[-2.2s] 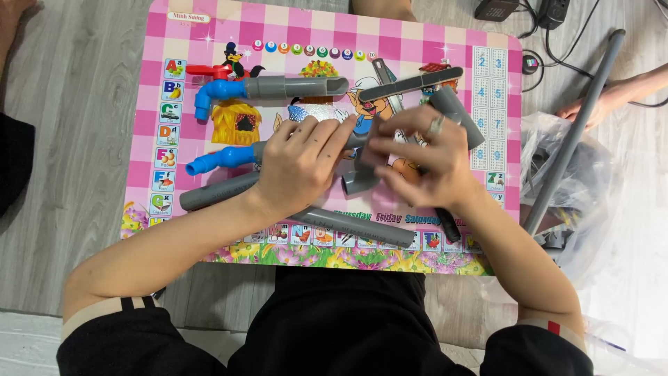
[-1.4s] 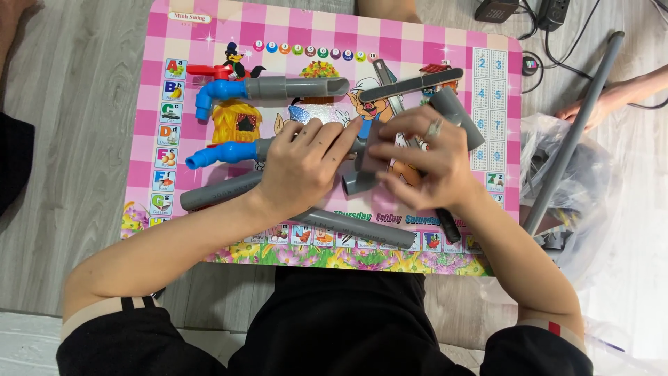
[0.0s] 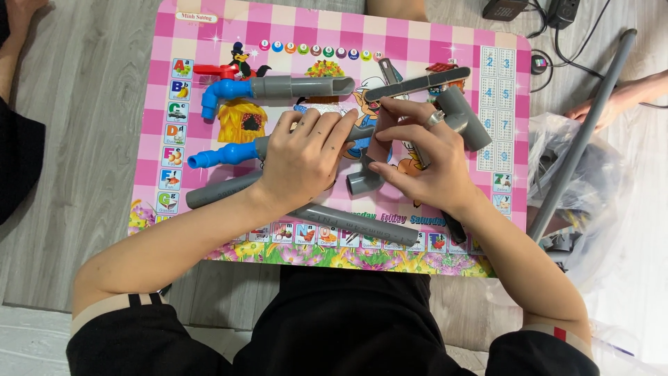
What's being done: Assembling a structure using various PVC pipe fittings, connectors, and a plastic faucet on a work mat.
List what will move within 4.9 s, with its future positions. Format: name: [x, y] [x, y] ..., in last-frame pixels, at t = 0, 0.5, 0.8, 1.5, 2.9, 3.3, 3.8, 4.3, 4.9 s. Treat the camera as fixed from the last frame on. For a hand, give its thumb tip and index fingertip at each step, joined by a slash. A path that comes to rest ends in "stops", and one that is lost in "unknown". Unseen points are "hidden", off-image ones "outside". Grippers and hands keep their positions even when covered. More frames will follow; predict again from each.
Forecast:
small brown sandpaper piece: [382, 136] [368, 149] [366, 153] [383, 126] [397, 129] [382, 132] [373, 141] [373, 145] [360, 157]
left hand: [354, 131]/[359, 107] [355, 132]/[357, 108] [354, 132]/[359, 108] [356, 132]/[358, 109] [359, 134]/[358, 101] [354, 136]/[356, 116] [349, 136]/[353, 127] [350, 137]/[355, 127] [346, 130]/[350, 121]
right hand: [373, 158]/[379, 134] [363, 170]/[358, 154] [361, 174]/[354, 159] [375, 141]/[374, 119] [418, 138]/[404, 145] [376, 149]/[374, 144] [366, 172]/[367, 149] [361, 179]/[364, 151] [354, 185]/[357, 149]

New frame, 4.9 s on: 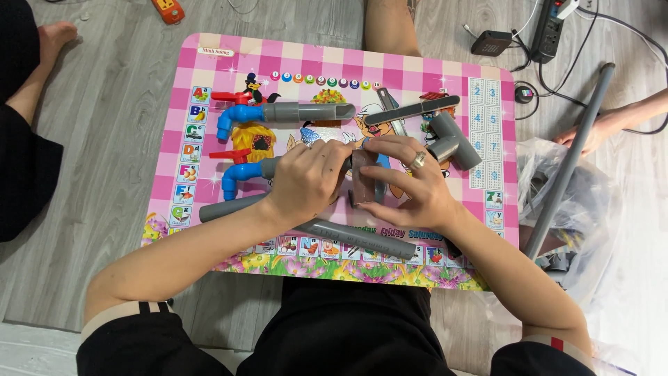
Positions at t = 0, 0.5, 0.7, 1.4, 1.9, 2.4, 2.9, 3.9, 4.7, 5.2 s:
small brown sandpaper piece: [362, 176] [360, 179] [360, 181] [365, 178] [373, 171] [374, 165] [369, 164] [373, 165] [370, 173] [396, 145]
right hand: [357, 201]/[359, 169] [361, 186]/[362, 170] [363, 183]/[366, 170] [359, 199]/[361, 177] [368, 191]/[364, 166] [370, 185]/[367, 157] [366, 183]/[364, 156] [368, 186]/[369, 158] [364, 193]/[367, 168] [390, 164]/[394, 138]

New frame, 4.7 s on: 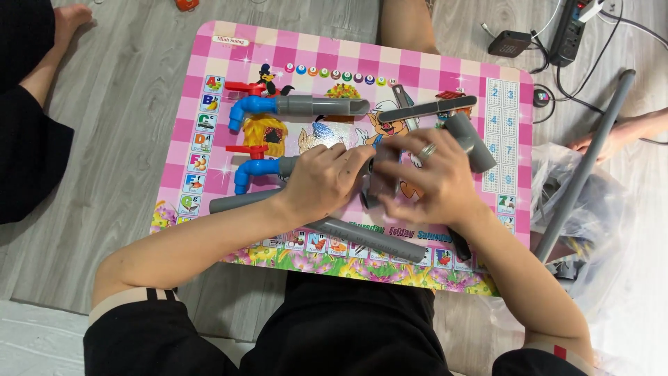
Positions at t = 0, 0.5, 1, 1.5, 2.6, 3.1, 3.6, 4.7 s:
small brown sandpaper piece: [383, 172] [411, 145] [392, 167] [396, 155] [390, 162] [389, 162] [393, 169] [398, 157]
left hand: [357, 160]/[376, 146] [360, 159]/[373, 147] [366, 160]/[372, 149] [363, 160]/[369, 149] [363, 160]/[369, 150] [365, 159]/[370, 149] [366, 161]/[370, 150] [369, 164]/[367, 158]
right hand: [376, 192]/[380, 166] [404, 164]/[409, 137] [387, 193]/[387, 162] [392, 178]/[395, 150] [382, 183]/[392, 156] [383, 183]/[391, 158] [387, 194]/[394, 167] [396, 179]/[399, 154]

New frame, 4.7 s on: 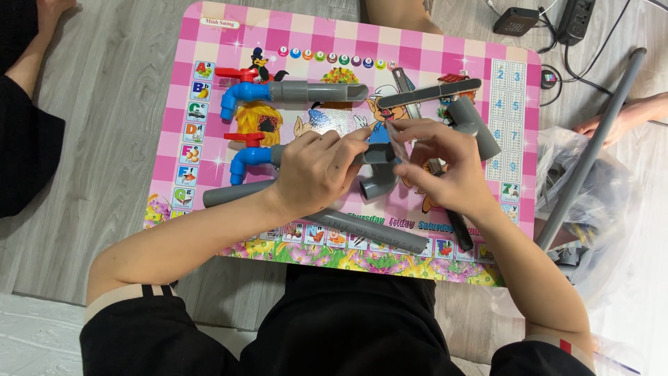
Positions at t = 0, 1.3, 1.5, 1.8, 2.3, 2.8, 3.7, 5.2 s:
right hand: [395, 166]/[397, 139] [403, 163]/[396, 143] [403, 174]/[396, 151] [405, 170]/[394, 148] [403, 154]/[393, 140] [407, 166]/[396, 146] [394, 177]/[390, 149] [391, 165]/[385, 146]

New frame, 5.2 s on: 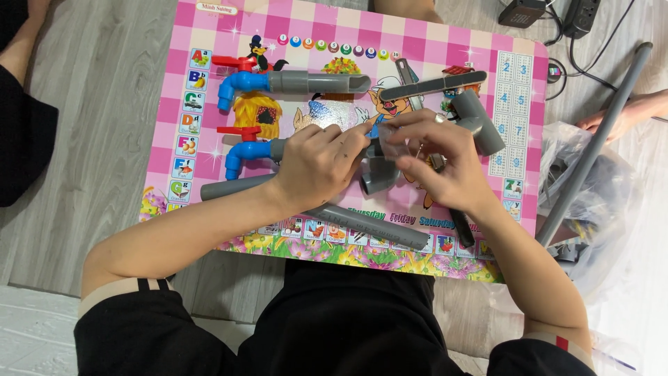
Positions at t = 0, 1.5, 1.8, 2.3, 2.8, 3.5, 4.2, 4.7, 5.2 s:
small brown sandpaper piece: [392, 143] [397, 135] [394, 135] [398, 140] [392, 133] [390, 131] [391, 132] [426, 116] [417, 142]
left hand: [360, 140]/[361, 139] [367, 141]/[368, 134] [365, 140]/[366, 135] [367, 138]/[366, 134] [367, 140]/[364, 136] [369, 140]/[367, 133] [366, 139]/[363, 136] [365, 137]/[363, 131] [371, 139]/[371, 124]
right hand: [394, 159]/[388, 138] [402, 146]/[392, 126] [402, 147]/[393, 129] [403, 157]/[393, 133] [404, 144]/[394, 132] [410, 143]/[397, 133] [403, 144]/[391, 131] [446, 125]/[429, 109] [400, 173]/[414, 140]

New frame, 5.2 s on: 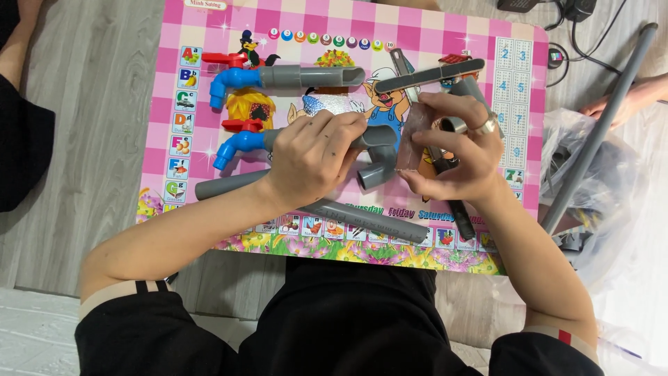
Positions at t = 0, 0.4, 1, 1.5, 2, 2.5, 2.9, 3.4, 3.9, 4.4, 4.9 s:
small brown sandpaper piece: [414, 138] [392, 151] [390, 142] [390, 136] [387, 149] [398, 130] [385, 154] [433, 110] [403, 124] [403, 128] [385, 149]
left hand: [366, 137]/[365, 121] [373, 138]/[370, 107] [370, 135]/[368, 101] [370, 134]/[367, 103] [373, 136]/[368, 103] [370, 136]/[367, 104] [371, 140]/[366, 107] [368, 129]/[358, 101] stops
right hand: [397, 171]/[411, 136] [380, 177]/[392, 150] [373, 169]/[385, 134] [376, 158]/[390, 124] [374, 173]/[380, 143] [382, 156]/[393, 127] [376, 182]/[375, 152] [413, 135]/[441, 109] [386, 152]/[397, 116] [385, 148]/[402, 123] [373, 163]/[385, 145]

